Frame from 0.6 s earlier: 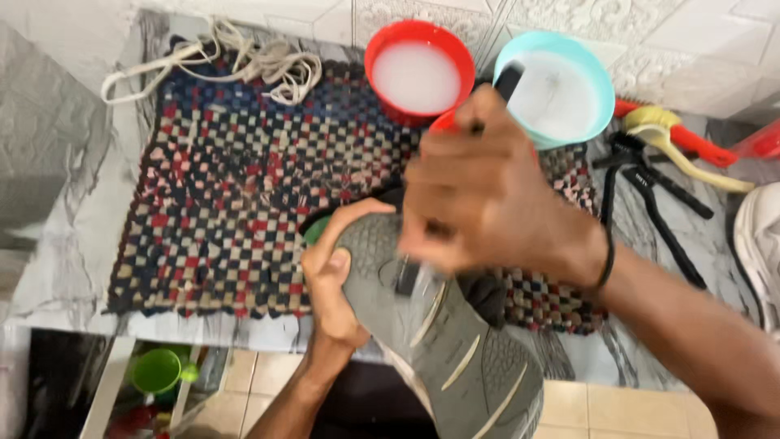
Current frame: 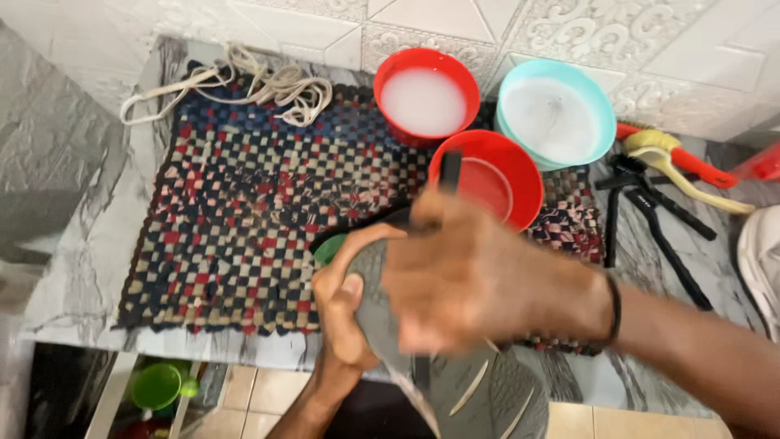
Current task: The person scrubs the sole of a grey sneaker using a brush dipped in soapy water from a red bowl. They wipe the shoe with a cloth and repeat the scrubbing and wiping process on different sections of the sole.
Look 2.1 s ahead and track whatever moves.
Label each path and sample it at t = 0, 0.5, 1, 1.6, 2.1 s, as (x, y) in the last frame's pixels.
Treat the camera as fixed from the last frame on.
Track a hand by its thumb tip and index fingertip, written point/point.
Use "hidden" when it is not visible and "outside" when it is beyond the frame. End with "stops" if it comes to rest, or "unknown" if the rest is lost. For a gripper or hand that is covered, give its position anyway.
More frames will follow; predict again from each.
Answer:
black scrubbing brush: (435, 268) (432, 271) (445, 265) (448, 251) (550, 202)
left hand: (348, 274)/(405, 236) (376, 282)/(369, 261) (360, 280)/(406, 238) (363, 278)/(406, 240) (355, 285)/(398, 244)
right hand: (393, 284)/(432, 291) (388, 288)/(431, 299) (399, 285)/(433, 297) (407, 259)/(437, 275) (499, 187)/(542, 227)

